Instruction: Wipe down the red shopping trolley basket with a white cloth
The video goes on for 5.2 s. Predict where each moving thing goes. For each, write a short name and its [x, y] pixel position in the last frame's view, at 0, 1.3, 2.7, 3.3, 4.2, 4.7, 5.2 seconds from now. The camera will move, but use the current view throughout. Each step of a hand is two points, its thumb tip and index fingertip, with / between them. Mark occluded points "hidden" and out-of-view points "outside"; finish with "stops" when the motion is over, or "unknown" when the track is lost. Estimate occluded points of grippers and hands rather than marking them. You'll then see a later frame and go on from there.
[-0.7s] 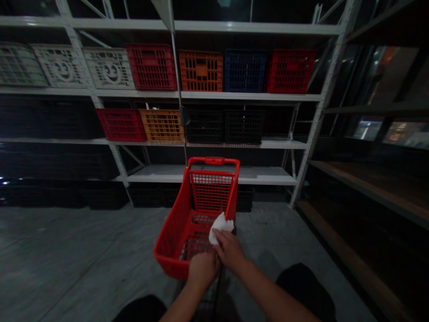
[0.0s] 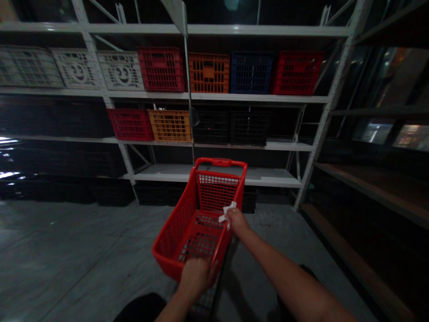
red shopping trolley: [203, 225] [209, 226] [213, 226] [209, 221] [205, 220] [204, 222] [201, 224]
white cloth: [227, 214] [220, 228] [249, 198] [216, 215] [262, 193] [262, 198] [265, 187]
left hand: [215, 260]/[208, 269] [199, 271]/[190, 279] [193, 266]/[184, 268] [210, 229]/[205, 227] [205, 225]/[198, 228] [202, 226]/[195, 229] [192, 229]/[186, 232]
right hand: [226, 217]/[224, 218] [224, 235]/[219, 226] [251, 204]/[245, 201] [222, 226]/[215, 217] [256, 200]/[263, 191] [255, 206]/[263, 198] [268, 189]/[264, 184]

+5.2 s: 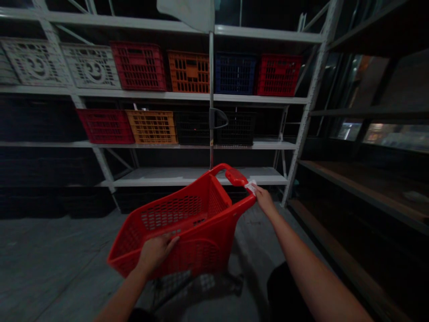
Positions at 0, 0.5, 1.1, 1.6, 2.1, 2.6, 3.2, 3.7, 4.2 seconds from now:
red shopping trolley: [188, 231] [185, 230] [180, 228] [178, 227] [180, 224] [181, 222] stops
white cloth: [251, 187] [246, 182] [239, 194] [219, 209] [198, 218] [213, 202] [211, 196] [212, 198] [215, 194]
left hand: [177, 237]/[172, 241] [173, 233]/[170, 233] [203, 217]/[204, 218] [195, 219]/[197, 222] [181, 222]/[187, 220] [180, 226]/[185, 219] [166, 230]/[173, 225] [204, 224]/[202, 220] [206, 225]/[199, 232]
right hand: [255, 189]/[250, 185] [245, 183]/[243, 190] [237, 190]/[231, 197] [221, 209]/[222, 213] [205, 219]/[204, 224] [218, 197]/[217, 202] [212, 211]/[203, 209] [213, 196]/[212, 196] [214, 191]/[218, 194]

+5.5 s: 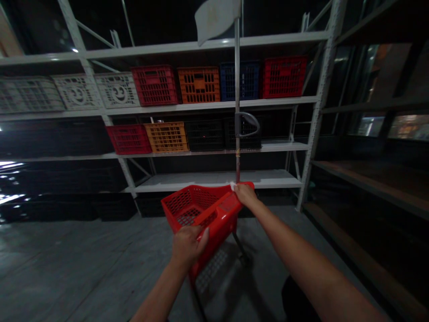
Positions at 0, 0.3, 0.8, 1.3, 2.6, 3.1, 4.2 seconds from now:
white cloth: [233, 186] [240, 207] [251, 198] [256, 189] [223, 195] [233, 204] [252, 204]
left hand: [207, 229]/[204, 233] [214, 227]/[211, 232] [217, 225]/[214, 230] [200, 231]/[200, 233] [187, 214]/[178, 225] [188, 212]/[179, 224] [190, 207]/[182, 215]
right hand: [236, 186]/[236, 190] [236, 215]/[235, 202] [248, 202]/[252, 196] [247, 188]/[242, 183] [230, 203]/[230, 205] [237, 205]/[238, 211] [250, 205]/[248, 211]

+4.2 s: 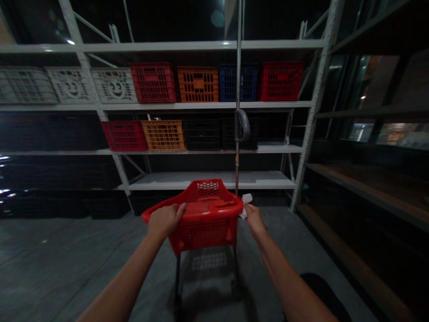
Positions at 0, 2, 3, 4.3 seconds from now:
red shopping trolley: [200, 217] [222, 217] [223, 221] [223, 221]
white cloth: [245, 204] [201, 191] [187, 211] [195, 196]
left hand: [185, 206]/[177, 213] [197, 211]/[195, 216] [172, 216]/[171, 224] [173, 218]/[173, 225]
right hand: [244, 204]/[242, 210] [199, 187]/[199, 187] [192, 215]/[184, 214] [194, 195]/[191, 195]

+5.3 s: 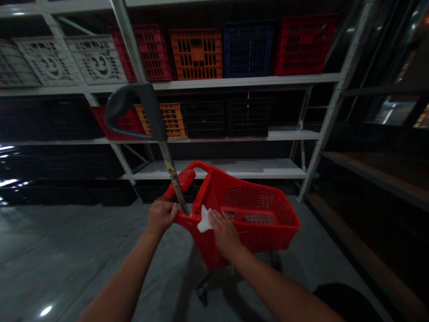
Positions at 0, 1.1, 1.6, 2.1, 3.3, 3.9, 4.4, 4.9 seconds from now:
white cloth: [205, 220] [281, 217] [283, 219] [200, 216] [233, 273] [247, 286] stops
left hand: [176, 205]/[175, 210] [179, 201]/[177, 206] [177, 202]/[176, 207] [179, 203]/[176, 207] [235, 271]/[235, 255] [237, 279]/[238, 281] [237, 282]/[243, 281] [234, 278]/[240, 274]
right hand: [217, 228]/[208, 214] [290, 223]/[281, 212] [292, 226]/[282, 213] [205, 221]/[200, 207] [239, 270]/[228, 269] [246, 198]/[247, 200] [235, 198]/[235, 199] [228, 268]/[219, 243]

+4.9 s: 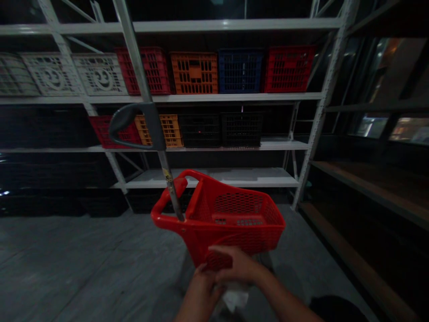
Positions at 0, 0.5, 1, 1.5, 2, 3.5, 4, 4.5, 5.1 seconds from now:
red shopping trolley: [224, 221] [224, 221] [224, 223] [223, 220] [221, 219] [216, 214] [210, 209] [203, 214] [206, 211]
white cloth: [235, 297] [219, 237] [194, 219] [227, 221] [217, 221] [234, 220] [254, 228] [247, 221] [244, 227]
left hand: [224, 288]/[230, 283] [184, 240]/[182, 230] [182, 217]/[175, 219] [183, 214]/[174, 217] [183, 214]/[174, 216] [175, 207]/[169, 205] [205, 218]/[194, 207] [213, 232]/[204, 220] [215, 228]/[207, 216]
right hand: [217, 275]/[209, 250] [225, 238]/[216, 225] [195, 232]/[189, 217] [227, 232]/[219, 218] [223, 230]/[215, 217] [240, 227]/[232, 216] [260, 235]/[252, 224] [254, 228]/[245, 219] [250, 242]/[239, 231]

